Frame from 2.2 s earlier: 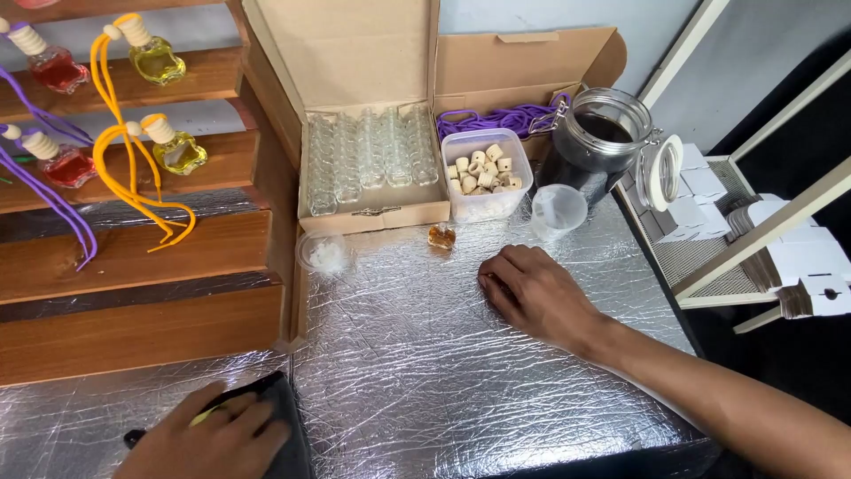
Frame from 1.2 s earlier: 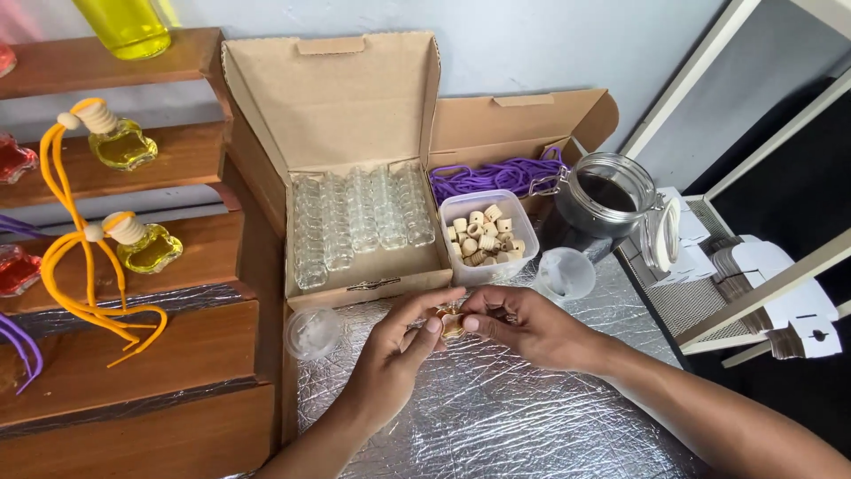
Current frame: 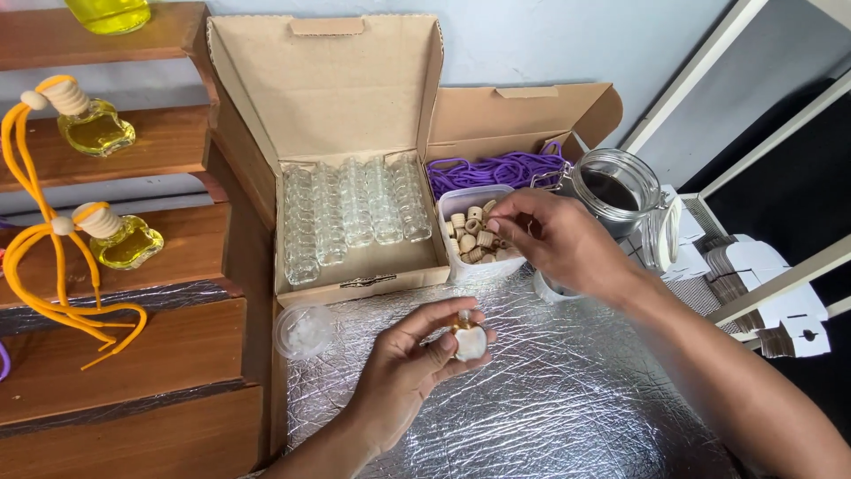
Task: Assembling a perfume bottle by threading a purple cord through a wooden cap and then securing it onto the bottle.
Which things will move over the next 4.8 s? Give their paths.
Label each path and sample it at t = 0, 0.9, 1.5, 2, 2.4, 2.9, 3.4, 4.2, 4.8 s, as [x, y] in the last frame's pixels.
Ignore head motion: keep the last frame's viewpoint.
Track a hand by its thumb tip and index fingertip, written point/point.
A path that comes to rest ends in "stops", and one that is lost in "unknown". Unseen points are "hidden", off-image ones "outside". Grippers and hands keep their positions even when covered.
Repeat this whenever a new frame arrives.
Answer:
small glass bottle of amber perfume: [468, 341] [481, 353] [445, 316] [438, 309] [431, 303] [462, 332] [472, 341] [448, 316] [448, 319]
ribbed wooden cap: hidden hidden [472, 224] [496, 301] [492, 321] hidden hidden [474, 336] [474, 336]
left hand: [458, 340]/[473, 304] [474, 361]/[487, 315] [438, 328]/[439, 278] [428, 315]/[431, 271] [422, 311]/[429, 268] [454, 336]/[468, 296] [463, 348]/[477, 308] [440, 321]/[452, 285] [439, 326]/[451, 289]
right hand: [501, 233]/[489, 226] [472, 249]/[472, 247] [483, 232]/[470, 224] [513, 330]/[483, 295] [494, 345]/[479, 321] [482, 365]/[472, 333] [488, 361]/[484, 327] [482, 356]/[471, 323] [472, 372]/[470, 326]

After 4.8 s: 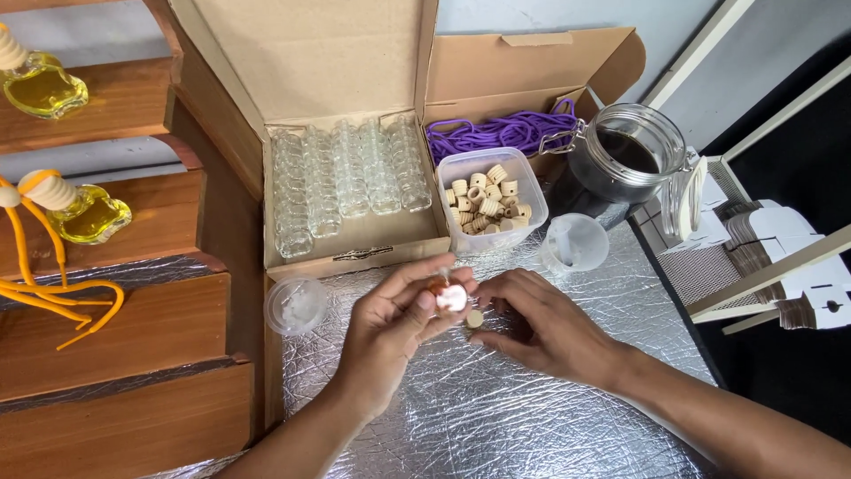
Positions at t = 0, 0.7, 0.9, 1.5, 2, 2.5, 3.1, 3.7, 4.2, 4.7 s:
small glass bottle of amber perfume: [448, 295] [437, 288] [443, 294] [428, 280] [454, 307] [460, 314] [435, 290] [456, 314] [434, 290] [431, 289]
purple cord: hidden hidden hidden hidden hidden hidden hidden [488, 101] [501, 234] [492, 347]
left hand: [437, 303]/[451, 264] [428, 293]/[440, 254] [435, 297]/[449, 260] [418, 289]/[425, 243] [445, 313]/[460, 273] [450, 317]/[467, 278] [424, 294]/[436, 254] [446, 316]/[465, 281] [427, 297]/[437, 257] [420, 293]/[436, 253]
right hand: [474, 351]/[472, 303] [481, 339]/[466, 307] [478, 340]/[469, 308] [483, 336]/[472, 307] [509, 319]/[492, 308] [505, 131]/[500, 139] [467, 149]/[457, 150] [473, 58]/[470, 74] [511, 285]/[503, 280] [501, 387]/[495, 364]

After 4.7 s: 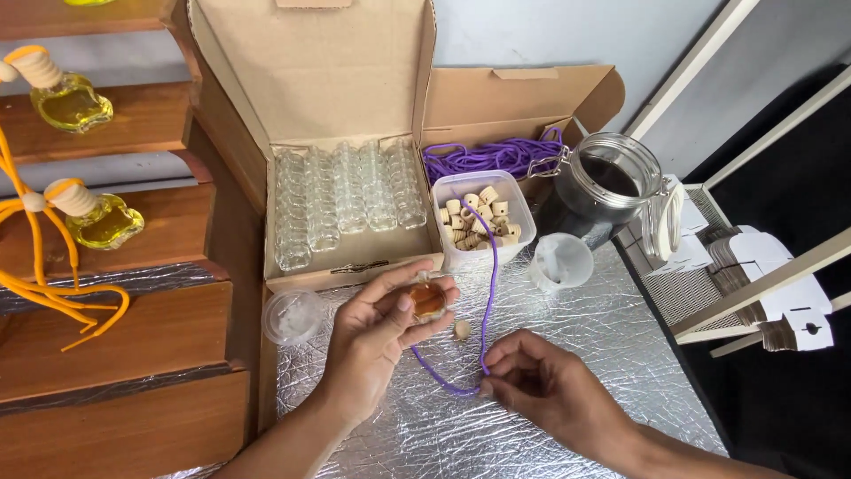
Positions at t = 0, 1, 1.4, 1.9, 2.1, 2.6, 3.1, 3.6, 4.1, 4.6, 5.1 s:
small glass bottle of amber perfume: [425, 299] [428, 299] [448, 323] [451, 328] [419, 290] [448, 321] [430, 302] [404, 284] [420, 291] [433, 303] [433, 305]
ribbed wooden cap: [461, 329] [461, 329] [461, 329] [461, 329] [461, 329] [457, 337] [453, 346] stops
purple cord: [483, 359] [497, 408] [504, 428] [506, 437] stops
left hand: [415, 302]/[430, 265] [415, 299]/[429, 264] [435, 317]/[455, 288] [446, 330]/[467, 295] [410, 297]/[419, 259] [438, 316]/[458, 285] [415, 301]/[431, 266] [391, 288]/[401, 255] [407, 292]/[420, 258] [420, 302]/[435, 270] [422, 303]/[438, 268]
right hand: [492, 398]/[485, 375] [472, 303]/[459, 279] [466, 342]/[457, 340] [479, 317]/[468, 322] [471, 327]/[462, 321] [454, 364]/[456, 340] stops

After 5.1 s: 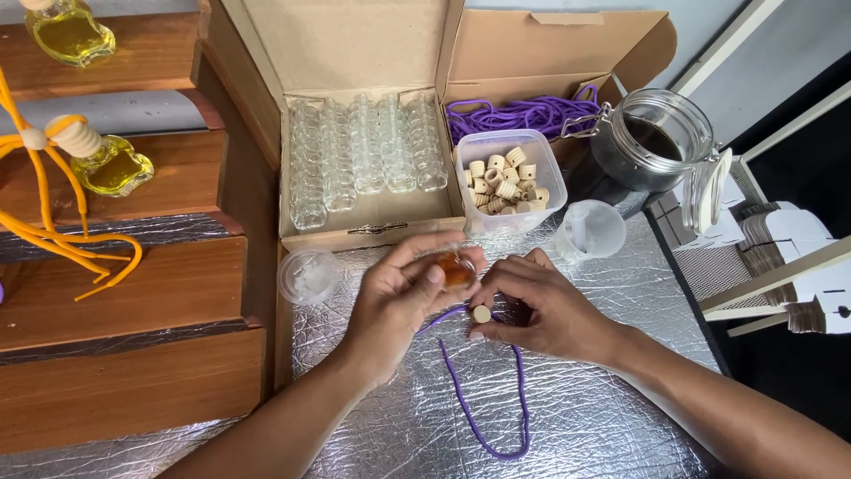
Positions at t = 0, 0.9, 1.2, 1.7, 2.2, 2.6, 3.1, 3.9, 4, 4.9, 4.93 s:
ribbed wooden cap: [481, 314] [487, 301] [488, 299] [488, 298] [488, 295] [478, 285] [463, 268] [483, 290] [490, 297] [491, 305] [491, 305]
purple cord: [524, 407] [524, 407] [524, 407] [524, 407] [524, 407] [524, 407] [522, 404] [529, 359] [531, 365] stops
left hand: [443, 269]/[460, 234] [430, 280]/[458, 254] [431, 286]/[463, 258] [428, 285]/[457, 260] [444, 289]/[458, 264] [481, 326]/[497, 287] [458, 291]/[462, 255] [482, 299]/[496, 280] [491, 306]/[503, 288] [487, 327]/[502, 278] [488, 327]/[501, 285]
right hand: [475, 334]/[478, 310] [480, 318]/[475, 296] [482, 318]/[476, 293] [486, 318]/[479, 294] [489, 318]/[488, 279] [499, 314]/[497, 294] [484, 318]/[480, 324] [531, 303]/[533, 308] [531, 316]/[535, 320] [511, 317]/[518, 323] [512, 316]/[519, 322]

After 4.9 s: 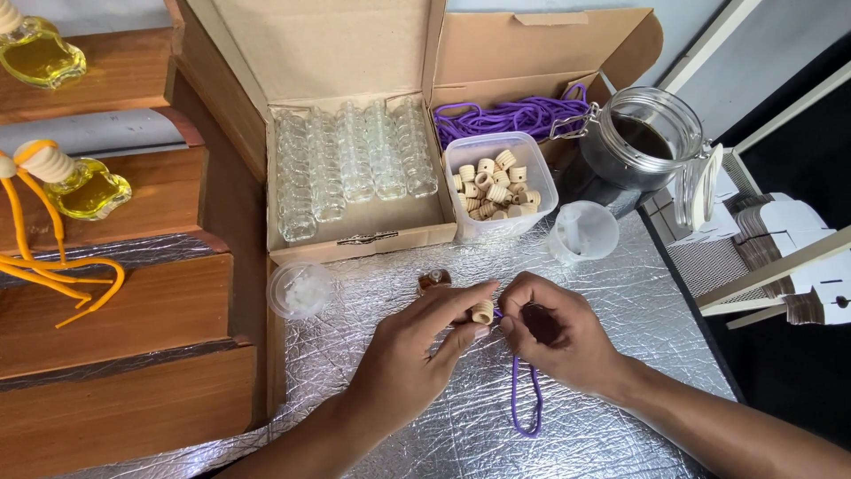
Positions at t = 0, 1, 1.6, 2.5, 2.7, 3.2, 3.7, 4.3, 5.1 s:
ribbed wooden cap: [481, 314] [486, 321] [484, 317] [486, 312] [487, 314] [491, 320] [495, 316] [498, 313] [500, 311]
purple cord: [524, 379] [520, 375] [517, 375] [505, 376] [505, 375] [515, 363] [518, 327] [515, 317] [485, 290]
left hand: [479, 336]/[490, 293] [482, 342]/[483, 307] [482, 339]/[482, 302] [465, 321]/[471, 297] [474, 326]/[473, 304] [475, 331]/[475, 312] [472, 331]/[481, 305] [471, 335]/[485, 299] [469, 340]/[487, 298]
right hand: [504, 324]/[511, 329] [505, 325]/[504, 316] [503, 325]/[497, 308] [498, 335]/[494, 298] [500, 334]/[495, 301] [496, 339]/[493, 306] [499, 337]/[502, 305] [502, 333]/[506, 304] [503, 330]/[507, 303]

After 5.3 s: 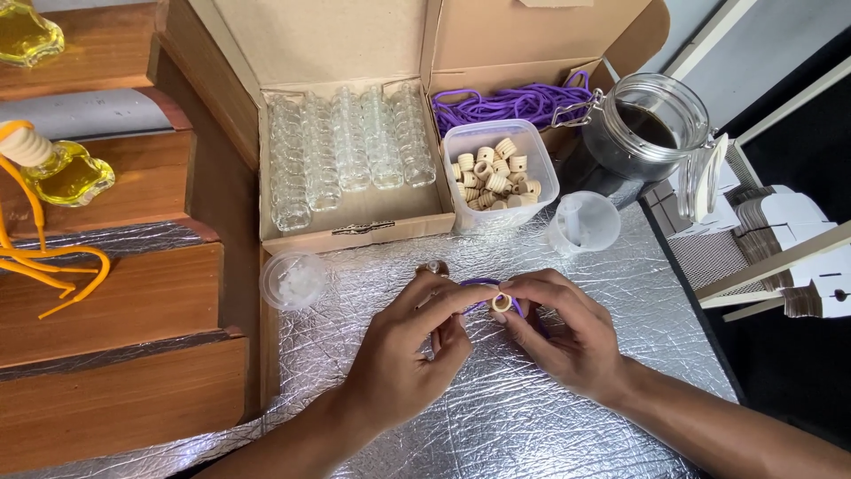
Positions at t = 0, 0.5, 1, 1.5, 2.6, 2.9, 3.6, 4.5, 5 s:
ribbed wooden cap: [501, 302] [508, 294] [514, 280] [519, 277] [490, 316] [498, 310] [500, 303] [507, 294] [507, 294]
purple cord: [484, 282] [478, 278] [478, 270] [476, 270] stops
left hand: [466, 331]/[488, 288] [464, 331]/[492, 280] [465, 345]/[497, 269] [476, 366]/[498, 267] [486, 335]/[480, 297] [479, 326]/[481, 303] [475, 321]/[487, 293] [481, 328]/[492, 287] [481, 330]/[494, 288]
right hand: [504, 323]/[509, 293] [506, 312]/[512, 283] [511, 300]/[518, 268] [513, 297]/[523, 265] [490, 336]/[505, 304] [497, 328]/[499, 291] [500, 320]/[503, 286] [508, 310]/[510, 279] [508, 311]/[510, 278]

